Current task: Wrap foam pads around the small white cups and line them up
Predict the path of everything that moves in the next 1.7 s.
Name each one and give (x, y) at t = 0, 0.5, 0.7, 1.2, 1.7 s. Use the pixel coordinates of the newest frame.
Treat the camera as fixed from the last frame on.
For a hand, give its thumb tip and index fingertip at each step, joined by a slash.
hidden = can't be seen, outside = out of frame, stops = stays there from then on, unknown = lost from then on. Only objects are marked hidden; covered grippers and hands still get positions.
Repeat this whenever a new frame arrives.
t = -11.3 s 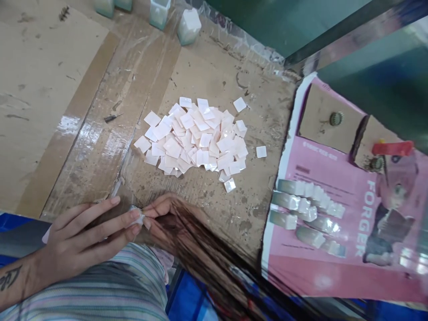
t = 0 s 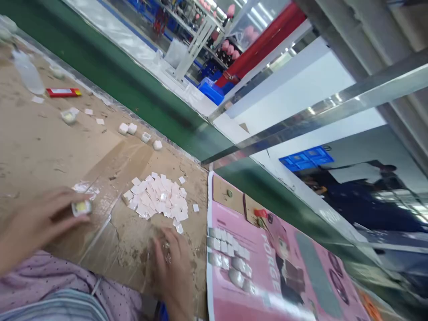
small white cup: (82, 208) (116, 242) (115, 241) (115, 249) (117, 246)
left hand: (89, 224)/(98, 208) (130, 249)/(116, 230) (114, 246)/(127, 230) (118, 253)/(118, 240) (110, 267)/(117, 248)
right hand: (162, 242)/(161, 230) (153, 214)/(154, 203) (157, 223)/(154, 214) (165, 237)/(161, 224) (134, 271)/(138, 260)

